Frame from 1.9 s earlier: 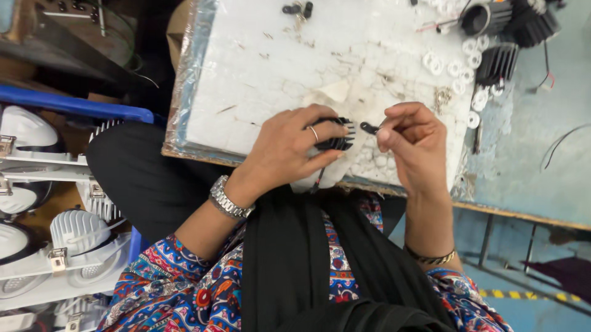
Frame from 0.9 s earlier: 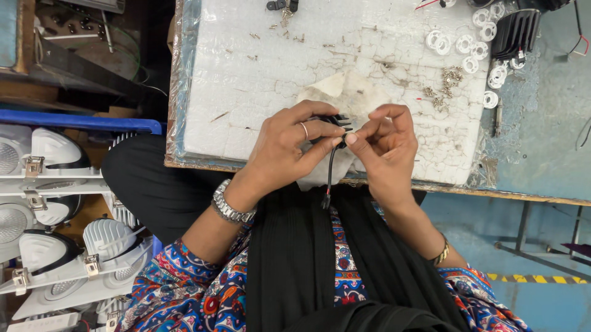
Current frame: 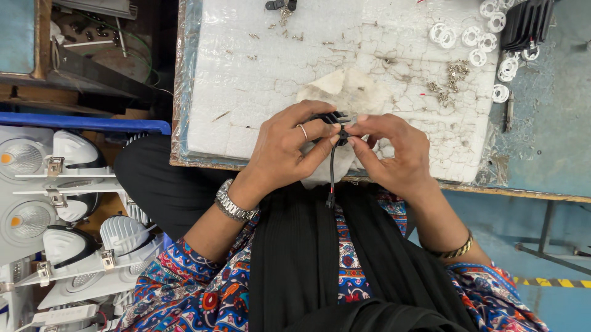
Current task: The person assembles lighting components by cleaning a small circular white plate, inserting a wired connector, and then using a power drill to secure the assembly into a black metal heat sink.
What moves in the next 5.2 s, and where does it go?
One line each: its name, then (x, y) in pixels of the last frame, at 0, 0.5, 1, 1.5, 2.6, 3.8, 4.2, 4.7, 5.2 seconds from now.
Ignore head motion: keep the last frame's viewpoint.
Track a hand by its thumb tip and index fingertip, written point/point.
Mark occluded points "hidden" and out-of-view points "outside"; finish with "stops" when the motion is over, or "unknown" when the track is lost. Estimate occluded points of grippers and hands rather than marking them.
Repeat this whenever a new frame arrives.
right hand: (353, 138)/(364, 118) (350, 136)/(360, 132) (349, 134)/(357, 127) (354, 143)/(359, 133) (343, 150)/(351, 140) (345, 154)/(366, 131) (345, 152)/(352, 139) (345, 147)/(351, 138) (343, 147)/(348, 138)

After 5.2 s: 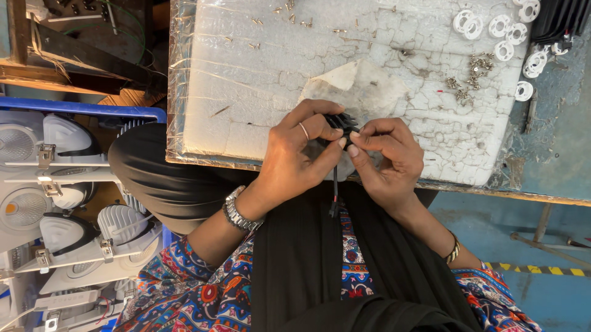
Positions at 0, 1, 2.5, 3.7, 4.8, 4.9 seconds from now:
black finned heat sink with wire: (340, 126) (336, 131) (325, 128) (320, 131) stops
green electric screwdriver: hidden hidden outside outside (556, 27) (553, 31)
left hand: (340, 142)/(333, 136) (336, 142)/(329, 140) (327, 137)/(323, 132) (323, 141)/(319, 133) (324, 139)/(333, 112) (322, 140)/(332, 111)
right hand: (350, 147)/(356, 138) (568, 11)/outside outside outside outside outside

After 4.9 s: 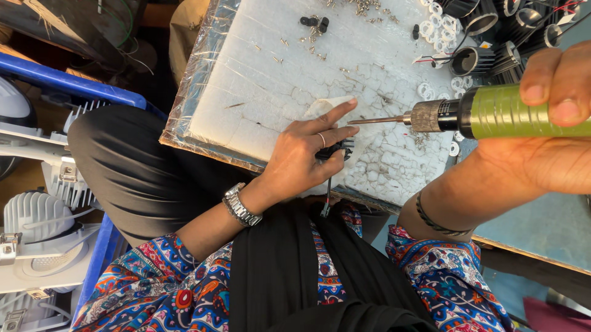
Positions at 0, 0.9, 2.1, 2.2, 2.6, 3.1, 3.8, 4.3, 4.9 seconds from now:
green electric screwdriver: (508, 113) (518, 125) (480, 164) (482, 164) (489, 165) (500, 168) (487, 160) (506, 168) (486, 165)
left hand: (337, 155)/(353, 133) (339, 155)/(341, 140) stops
right hand: outside/(588, 115) outside/(590, 145) outside/(568, 186) outside/(569, 188) outside/(575, 191) outside/(584, 199) outside/(571, 183) outside/(589, 198) outside/(566, 192)

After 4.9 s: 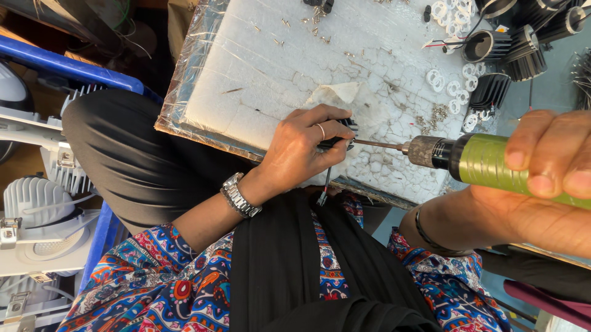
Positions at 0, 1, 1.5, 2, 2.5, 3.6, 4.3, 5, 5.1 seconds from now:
black finned heat sink with wire: (339, 132) (345, 139) (346, 138) (342, 146) (338, 161) (339, 160) (349, 146) stops
green electric screwdriver: (494, 161) (490, 169) (492, 160) (498, 135) (516, 99) (527, 116) outside (524, 121) (526, 141)
left hand: (344, 144)/(347, 135) (343, 143)/(349, 134) (343, 142)/(346, 132) (341, 142)/(343, 133) (341, 144)/(342, 135) (336, 148)/(337, 135) (341, 94)/(349, 81) (370, 48)/(361, 41) (360, 93)/(347, 86)
right hand: outside/(578, 191) outside/(543, 185) outside/(553, 174) outside/(567, 126) outside outside outside outside outside

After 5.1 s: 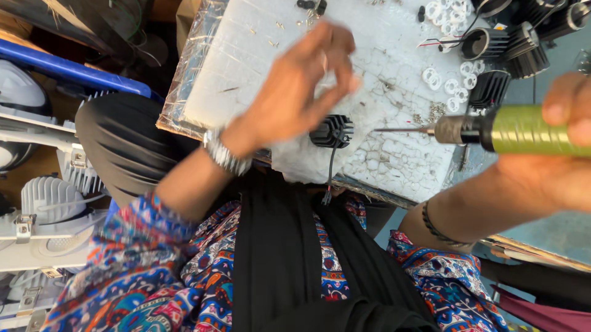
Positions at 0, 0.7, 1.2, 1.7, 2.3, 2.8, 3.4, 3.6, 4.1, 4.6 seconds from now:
black finned heat sink with wire: (331, 131) (331, 131) (331, 131) (332, 126) (341, 123) (350, 122) (347, 121) (344, 121) (336, 121) (326, 122)
green electric screwdriver: (522, 130) (505, 160) (501, 158) (503, 149) (508, 152) (498, 140) (512, 158) (522, 161) (518, 151) (505, 145)
left hand: (350, 83)/(338, 77) (350, 156)/(337, 146) (352, 159)/(345, 146) (326, 133)/(326, 112) (334, 133)/(337, 117) (338, 131)/(342, 118) (345, 143)/(352, 110) (344, 141)/(346, 112) stops
right hand: outside/(590, 137) outside outside outside outside outside (587, 161)/(581, 183) (586, 164)/(579, 187) (579, 161)/(572, 184) (580, 158)/(573, 181)

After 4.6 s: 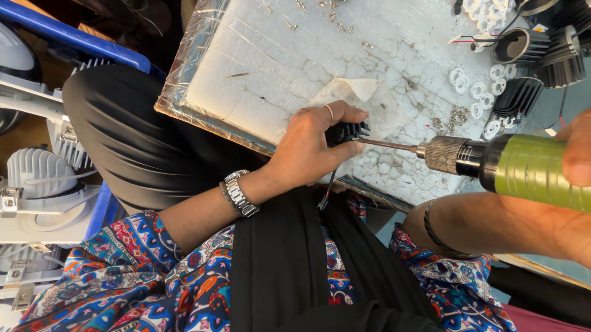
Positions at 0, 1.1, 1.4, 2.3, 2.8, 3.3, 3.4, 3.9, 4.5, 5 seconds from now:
black finned heat sink with wire: (345, 132) (346, 133) (345, 131) (343, 129) (349, 125) (358, 126) (359, 127) (354, 132) stops
green electric screwdriver: (522, 166) (504, 174) (490, 181) hidden hidden outside outside outside (526, 140) (526, 144)
left hand: (357, 146)/(357, 118) (358, 148)/(359, 119) (357, 145)/(355, 118) (350, 139)/(345, 126) (349, 149)/(349, 97) (359, 146)/(346, 112) (358, 147)/(346, 112) (357, 150)/(349, 112) (356, 154)/(365, 108) (359, 153)/(367, 109)
right hand: outside/(589, 210) outside/(588, 222) outside/(579, 235) unknown

